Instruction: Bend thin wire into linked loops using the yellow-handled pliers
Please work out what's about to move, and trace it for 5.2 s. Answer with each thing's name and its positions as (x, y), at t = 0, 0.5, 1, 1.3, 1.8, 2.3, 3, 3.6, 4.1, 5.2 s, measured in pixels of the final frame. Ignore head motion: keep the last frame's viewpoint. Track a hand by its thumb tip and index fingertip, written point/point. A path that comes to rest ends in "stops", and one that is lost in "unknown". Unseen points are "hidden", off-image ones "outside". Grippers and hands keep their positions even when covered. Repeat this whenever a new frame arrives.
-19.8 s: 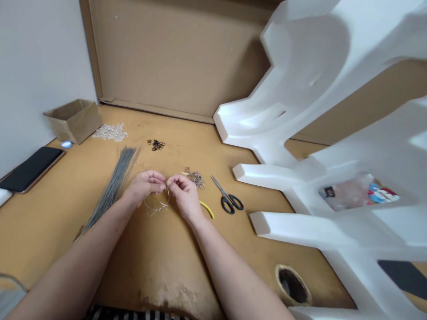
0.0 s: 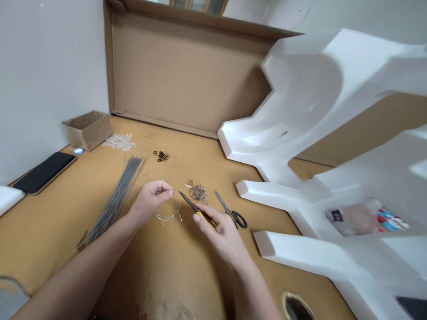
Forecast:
thin wire loops: (168, 208) (166, 207) (168, 208) (169, 207) (170, 206) (153, 197) (165, 204) (167, 204) (174, 215) (172, 225)
left hand: (176, 193)/(172, 194) (174, 191)/(173, 194) (173, 191)/(173, 195) (173, 192)/(173, 195) (173, 192)/(173, 196) (170, 193)/(171, 199) (169, 185)/(168, 188) (172, 187)/(167, 190) (184, 203)/(178, 205) (183, 208)/(178, 212)
right hand: (194, 213)/(188, 209) (193, 213)/(189, 210) (193, 215)/(189, 210) (193, 215)/(188, 207) (192, 214)/(187, 205) (190, 216)/(183, 208) (197, 210)/(193, 203) (190, 215)/(193, 212) (202, 204)/(201, 203) (201, 210)/(191, 210)

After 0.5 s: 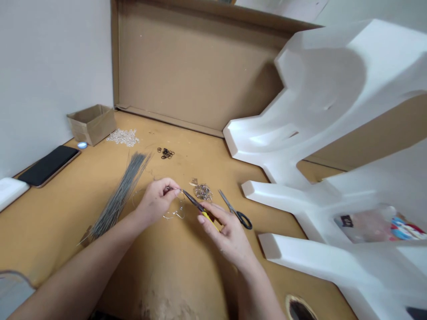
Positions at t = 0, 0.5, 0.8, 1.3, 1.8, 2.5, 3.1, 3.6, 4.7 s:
thin wire loops: (171, 206) (173, 207) (174, 206) (175, 205) (158, 195) (170, 203) (173, 203) (179, 214) (177, 225)
left hand: (179, 190)/(178, 193) (179, 190)/(179, 194) (179, 191)/(178, 194) (179, 191)/(179, 195) (175, 192)/(177, 198) (174, 184)/(173, 186) (178, 185)/(172, 188) (190, 202)/(184, 205) (189, 208)/(184, 212)
right hand: (199, 213)/(195, 210) (200, 215)/(195, 209) (199, 215)/(194, 206) (199, 214)/(193, 205) (196, 216)/(189, 207) (203, 210)/(199, 203) (194, 214)/(197, 211) (209, 204)/(208, 203) (208, 211)/(197, 210)

